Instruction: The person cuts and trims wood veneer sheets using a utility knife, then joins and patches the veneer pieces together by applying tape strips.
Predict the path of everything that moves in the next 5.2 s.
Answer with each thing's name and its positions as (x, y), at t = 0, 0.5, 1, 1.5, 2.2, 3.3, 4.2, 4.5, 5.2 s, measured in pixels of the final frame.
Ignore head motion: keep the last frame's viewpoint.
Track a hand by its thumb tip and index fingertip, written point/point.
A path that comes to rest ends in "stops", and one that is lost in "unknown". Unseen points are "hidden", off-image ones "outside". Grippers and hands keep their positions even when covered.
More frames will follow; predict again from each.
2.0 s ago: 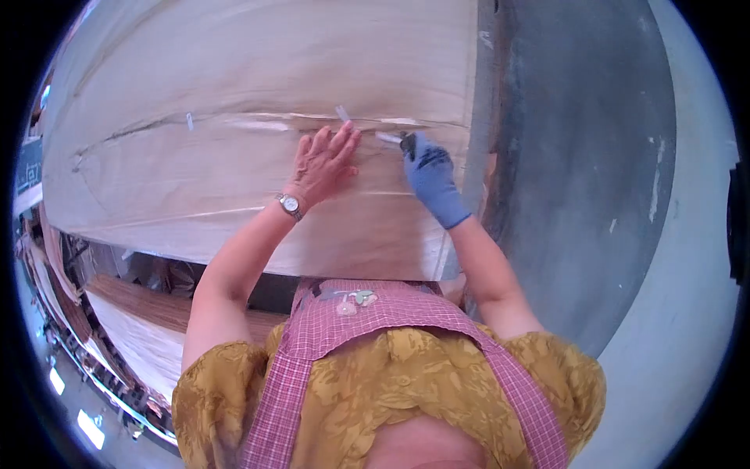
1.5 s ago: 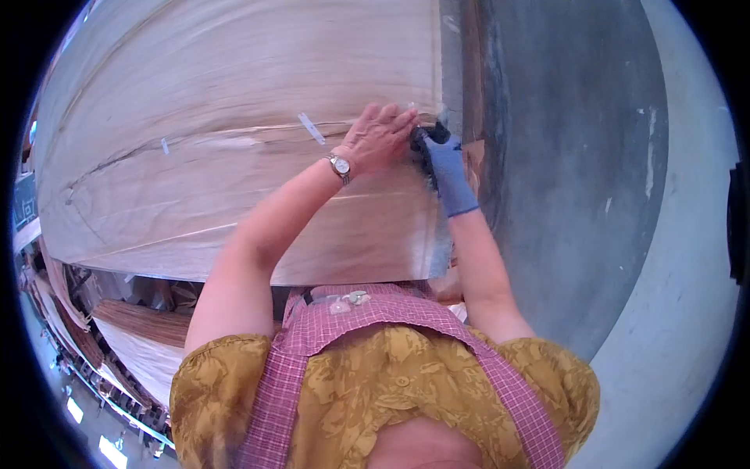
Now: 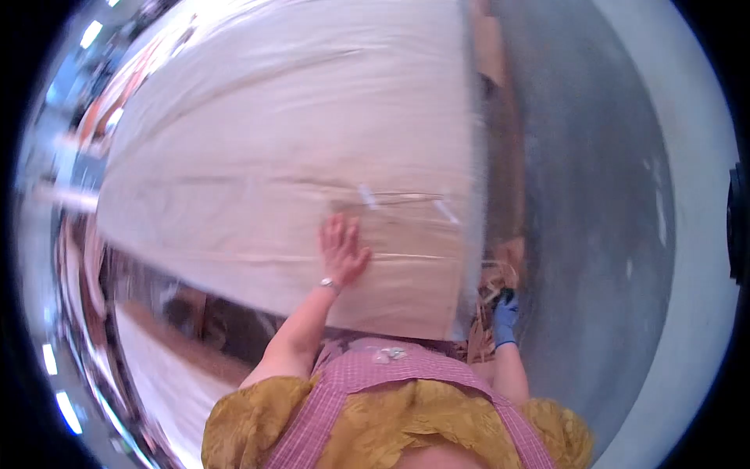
utility knife: (506, 295) (527, 257) (543, 223) (554, 194) (536, 99) (479, 63) (490, 69) (485, 19) outside
rectangular peach veneer sheet: hidden (475, 36) (475, 36) (475, 36) (475, 36) (471, 64) (465, 42) (466, 19) outside
left hand: (369, 250)/(357, 219) (372, 251)/(357, 222) (439, 277)/(414, 247) (439, 267)/(411, 237) (464, 11)/outside unknown
right hand: (506, 292)/(510, 292) (459, 405)/(461, 407) (542, 312)/(543, 311) (553, 193)/(553, 192) (531, 103)/(532, 100) (476, 64)/(479, 67) (489, 71)/(492, 74) (482, 22)/(483, 25) outside

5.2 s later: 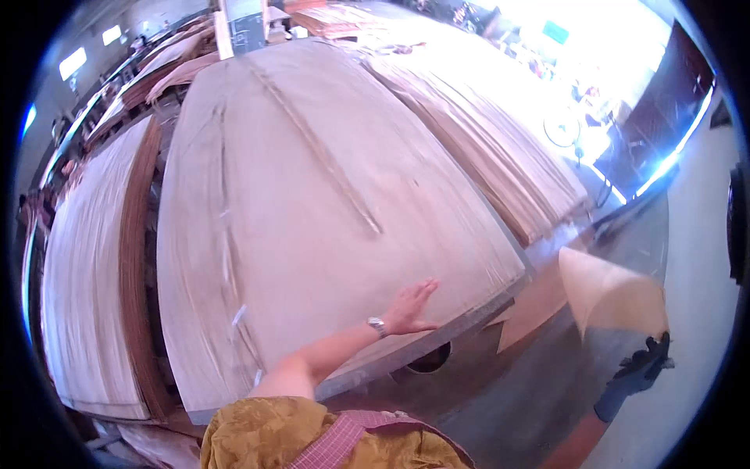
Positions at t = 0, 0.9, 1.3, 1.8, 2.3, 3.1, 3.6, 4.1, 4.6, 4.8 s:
utility knife: (663, 345) hidden hidden (99, 139) (155, 118) (173, 140) (196, 163) (188, 162) (215, 186) (207, 160)
rectangular peach veneer sheet: (612, 299) (453, 468) (239, 421) (189, 245) (207, 171) (229, 131) (245, 131) (242, 134) (246, 142) (244, 131)
left hand: (437, 326)/(436, 281) (174, 404)/(167, 367) (105, 334)/(110, 308) (91, 275)/(99, 251) (120, 192)/(135, 176) (181, 107)/(187, 112) (194, 104)/(197, 107) (203, 100)/(205, 101) (224, 73)/(226, 73) (223, 61)/(224, 61)

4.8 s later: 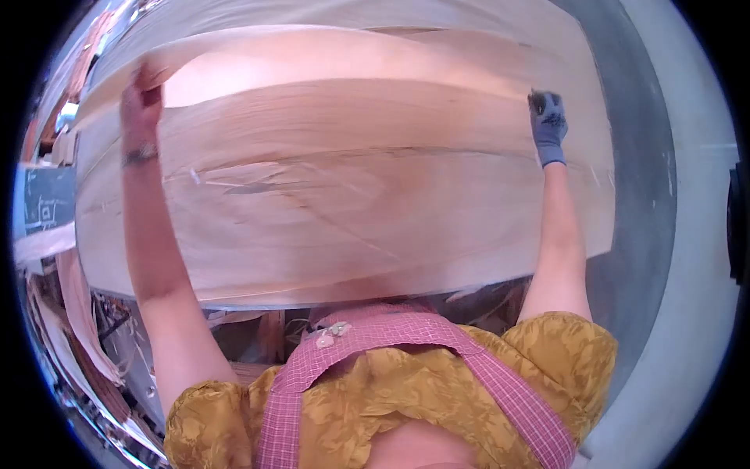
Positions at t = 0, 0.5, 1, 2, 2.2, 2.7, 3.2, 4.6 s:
utility knife: (537, 100) (497, 144) (509, 146) (166, 119) (143, 139) (174, 146) (259, 137) (425, 86)
rectangular peach veneer sheet: (340, 76) (349, 79) (319, 81) (329, 99) stops
left hand: (138, 69)/(141, 66) (173, 142)/(177, 139) (179, 144)/(174, 146) (144, 145)/(130, 144) (137, 152)/(127, 148) (140, 157)/(132, 147) (226, 122)/(207, 113) (270, 109)/(240, 97)
right hand: (533, 100)/(538, 88) (496, 147)/(497, 137) (503, 151)/(503, 139) (172, 123)/(175, 117) (149, 141)/(152, 131) (182, 151)/(180, 141) (275, 138)/(268, 131) (427, 89)/(418, 85)

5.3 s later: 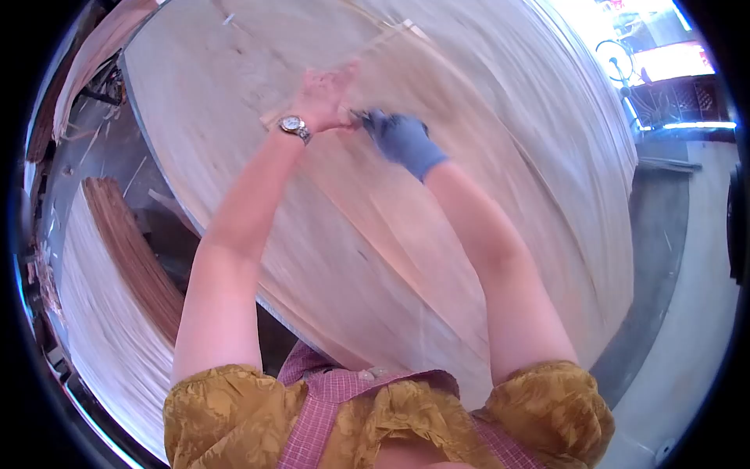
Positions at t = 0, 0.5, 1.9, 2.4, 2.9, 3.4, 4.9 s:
utility knife: (364, 118) (478, 246) (523, 386) (521, 345) (521, 345) (518, 341) (394, 281)
rectangular peach veneer sheet: (445, 193) (445, 193) (501, 271) (502, 269) (502, 269) (508, 272) (81, 217)
left hand: (353, 130)/(354, 66) (441, 231)/(459, 198) (530, 335)/(539, 312) (554, 249)/(562, 243) (554, 226)/(568, 222) (561, 230)/(559, 222) unknown
right hand: (373, 132)/(376, 122) (489, 263)/(488, 257) (524, 386)/(525, 387) (519, 349)/(526, 346) (519, 349)/(526, 345) (517, 346)/(524, 341) (389, 283)/(405, 274)

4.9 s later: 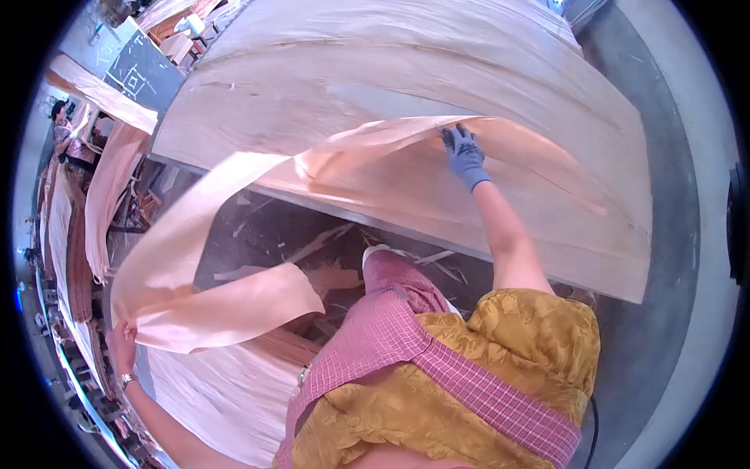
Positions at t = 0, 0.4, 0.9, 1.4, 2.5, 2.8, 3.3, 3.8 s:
utility knife: (448, 138) (457, 126) (413, 162) (293, 196) (388, 139) (425, 143) (387, 78) (426, 118)
rectangular peach veneer sheet: (176, 264) (155, 267) (121, 213) (90, 221) hidden hidden hidden hidden
long tapered peach veneer patch: (451, 135) (419, 132) (461, 133) (461, 133) (461, 133) (441, 112) (409, 90) (451, 131)
curled split veneer strip: hidden hidden hidden hidden (356, 90) (381, 51) (328, 40) (294, 86)
left hand: (130, 332)/(123, 324) (89, 293)/(87, 284) (77, 247)/(75, 246) (102, 215)/(101, 214) (348, 107)/(348, 110) (341, 51)/(342, 53) (260, 34)/(262, 39) (170, 81)/(170, 81)
right hand: (446, 139)/(451, 131) (450, 123)/(456, 125) (404, 162)/(417, 170) (284, 198)/(298, 204) (375, 132)/(378, 135) (417, 134)/(418, 138) (375, 74)/(387, 80) (414, 113)/(408, 118)

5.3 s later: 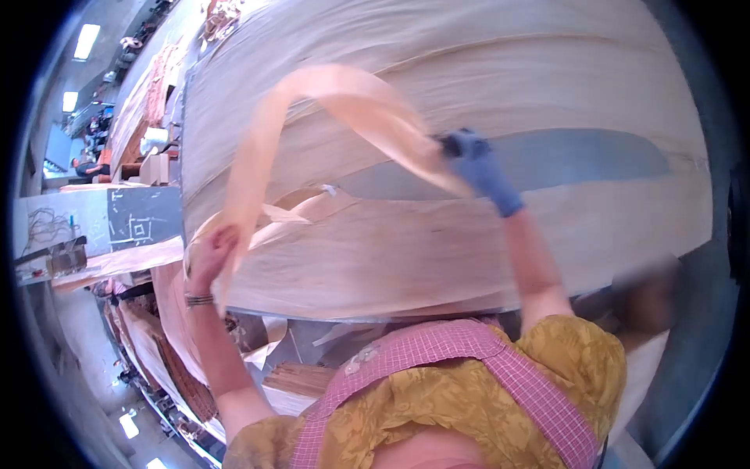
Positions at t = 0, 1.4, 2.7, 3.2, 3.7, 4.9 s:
utility knife: (446, 143) (613, 159) (629, 158) (627, 157) (451, 158) (429, 170)
long tapered peach veneer patch: (322, 80) (531, 158) (490, 169) (490, 171) (474, 159) (474, 159)
left hand: (236, 238)/(236, 227) (394, 167)/(390, 168) (405, 170)/(386, 143) (399, 178)/(382, 152) (387, 180)/(376, 156) (296, 224)/(268, 190)
right hand: (453, 147)/(453, 144) (616, 167)/(623, 153) (625, 161)/(628, 149) (624, 159)/(627, 148) (462, 162)/(460, 156) (431, 171)/(436, 163)

